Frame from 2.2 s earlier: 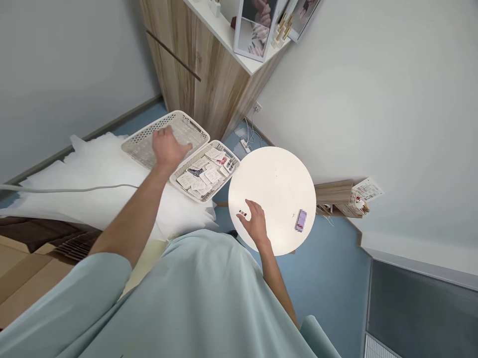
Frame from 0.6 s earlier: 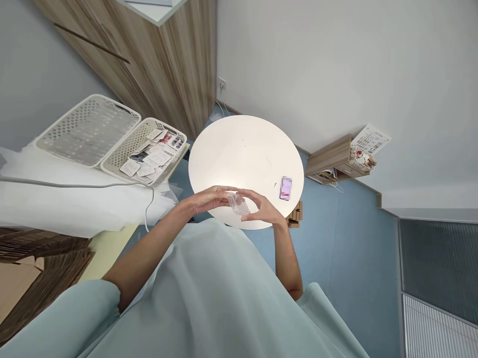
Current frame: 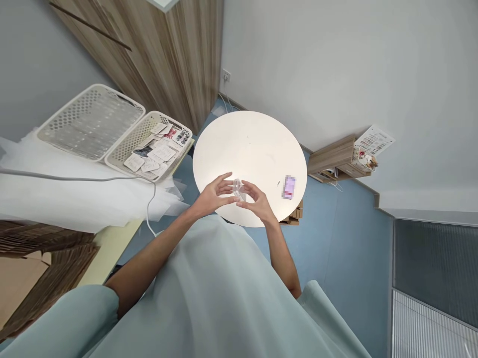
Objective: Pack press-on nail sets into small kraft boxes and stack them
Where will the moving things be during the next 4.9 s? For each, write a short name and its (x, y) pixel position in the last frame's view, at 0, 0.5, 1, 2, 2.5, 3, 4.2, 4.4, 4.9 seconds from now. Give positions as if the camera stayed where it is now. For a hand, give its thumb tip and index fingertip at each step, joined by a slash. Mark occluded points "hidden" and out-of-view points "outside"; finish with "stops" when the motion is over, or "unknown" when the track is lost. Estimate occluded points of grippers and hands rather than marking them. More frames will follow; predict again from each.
clear plastic nail case: (238, 190) (231, 195) (227, 199) (225, 199) (188, 201) (167, 212) (238, 197) (242, 196) (244, 196)
card of dark red press-on nails: (213, 190) (213, 190) (213, 190) (214, 190) (215, 191) (216, 193) (241, 198) (244, 200) (241, 205)
left hand: (240, 199)/(235, 173) (234, 203)/(233, 186) (227, 205)/(228, 190) (222, 198)/(218, 180) (184, 203)/(179, 192) (160, 213)/(159, 204) (233, 202)/(234, 184) (237, 202)/(238, 184) (239, 202)/(239, 185)
right hand: (235, 203)/(240, 180) (228, 208)/(229, 188) (229, 208)/(226, 192) (232, 187)/(231, 194) (217, 192)/(220, 187) (216, 197)/(221, 189) (245, 199)/(249, 195) (247, 201)/(248, 197) (244, 204)/(242, 199)

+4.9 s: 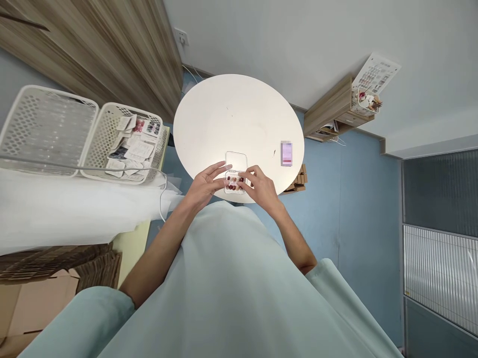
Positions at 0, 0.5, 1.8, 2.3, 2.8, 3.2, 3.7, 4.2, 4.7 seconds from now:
clear plastic nail case: (235, 173) (234, 174) (227, 175) (225, 176) (218, 177) (212, 177) (211, 180) stops
card of dark red press-on nails: (235, 183) (233, 184) (227, 175) (224, 176) (218, 177) (212, 178) (211, 180) stops
left hand: (231, 180)/(228, 162) (226, 182)/(225, 164) (217, 169)/(219, 157) (215, 172)/(214, 160) (215, 185)/(211, 180) (209, 184)/(205, 181) (206, 184)/(204, 182) (206, 187)/(205, 183) (176, 193)/(177, 186)
right hand: (237, 181)/(235, 177) (247, 156)/(246, 163) (235, 185)/(236, 176) (231, 182)/(236, 188) (225, 180)/(230, 187) (217, 182)/(221, 187) (216, 184)/(217, 188) (218, 185)/(218, 189) (195, 184)/(196, 184)

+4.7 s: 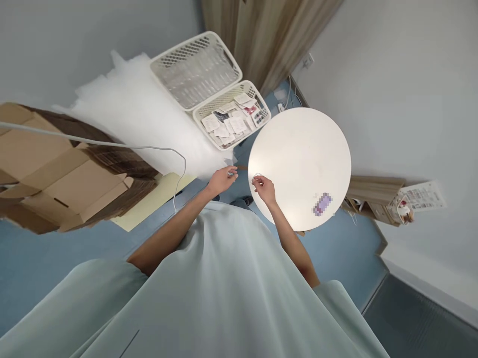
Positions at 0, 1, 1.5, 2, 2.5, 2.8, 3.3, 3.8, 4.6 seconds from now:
white foam wrapping sheet: hidden (165, 126) (163, 124) (163, 130) (202, 141) (245, 155) (291, 186) (296, 194) (285, 187)
left hand: (236, 175)/(238, 169) (180, 155)/(184, 152) (180, 147)/(185, 143) (190, 167)/(197, 162) (198, 139)/(199, 141) (242, 149)/(240, 150) (295, 188)/(288, 186) (299, 195)/(292, 193) (275, 176)/(270, 175)
right hand: (253, 179)/(252, 179) (193, 162)/(192, 162) (189, 162)/(189, 160) (186, 144)/(197, 141) (218, 161)/(223, 166) (250, 182)/(254, 183) (294, 192)/(289, 192) (299, 201)/(294, 200) (298, 191)/(295, 194)

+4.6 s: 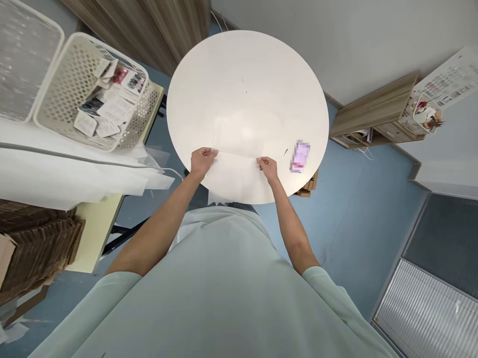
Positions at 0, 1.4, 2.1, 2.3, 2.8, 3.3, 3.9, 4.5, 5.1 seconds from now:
clear plastic nail case: hidden hidden (218, 169) (219, 170) (230, 170) (239, 171) stops
card of dark red press-on nails: hidden hidden (220, 170) (220, 171) (231, 170) (240, 171) (238, 171) stops
white foam wrapping sheet: (239, 159) (238, 157) (244, 155) (244, 156) (246, 155) (249, 157) (236, 153) stops
left hand: (217, 151)/(214, 153) (216, 171)/(213, 158) (216, 173)/(220, 164) (220, 177)/(223, 166) (229, 178)/(230, 163) (239, 178)/(240, 164) (228, 170)/(229, 172) (227, 170)/(227, 172) (228, 169)/(226, 168)
right hand: (256, 156)/(258, 161) (261, 172)/(263, 174) (263, 177)/(264, 175) (262, 177)/(264, 176) (264, 177)/(264, 178) (263, 178)/(261, 180) (231, 178)/(229, 181) (243, 173)/(243, 174) (240, 171)/(243, 171)

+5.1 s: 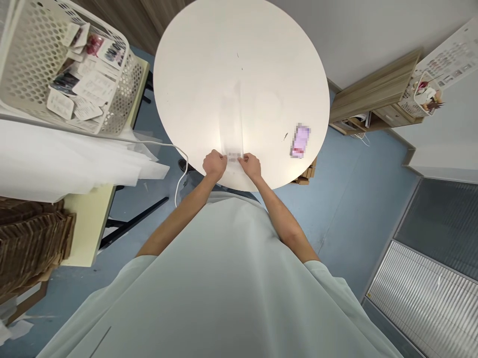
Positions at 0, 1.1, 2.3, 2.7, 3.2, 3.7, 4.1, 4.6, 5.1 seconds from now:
white foam wrapping sheet: (233, 137) (232, 145) (229, 136) (230, 135) (230, 144) (230, 153) (229, 142) stops
left hand: (226, 156)/(223, 155) (230, 175)/(240, 159) (227, 152)/(219, 147) (226, 152)/(231, 141) (232, 162)/(233, 149) (231, 171)/(230, 156) (228, 153)/(223, 158) (227, 148)/(222, 153) (225, 149)/(220, 149)
right hand: (239, 157)/(241, 157) (245, 161)/(245, 159) (240, 150)/(241, 150) (240, 149)/(235, 145) (238, 163)/(233, 151) (236, 170)/(234, 158) (237, 151)/(237, 150) (239, 147)/(240, 143) (237, 151)/(229, 143)

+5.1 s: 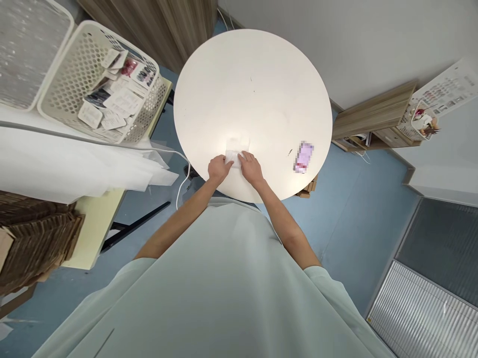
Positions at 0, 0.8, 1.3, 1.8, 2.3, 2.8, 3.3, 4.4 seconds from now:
white foam wrapping sheet: (235, 153) (213, 149) (218, 147) (219, 147) (202, 144) stops
flat kraft box blank: (4, 254) (4, 254) (4, 254) (4, 254) (4, 254) (4, 254) (4, 254) outside
left hand: (232, 161)/(227, 160) (200, 152)/(199, 151) (223, 157)/(219, 152) (219, 157)/(215, 145) (203, 154)/(199, 143) (187, 172)/(187, 163) (131, 184)/(129, 172) (10, 256)/(29, 243)
right hand: (243, 163)/(237, 155) (212, 160)/(211, 154) (227, 153)/(225, 154) (223, 156)/(221, 152) (210, 156)/(206, 151) (211, 165)/(211, 164) (172, 181)/(176, 179) outside

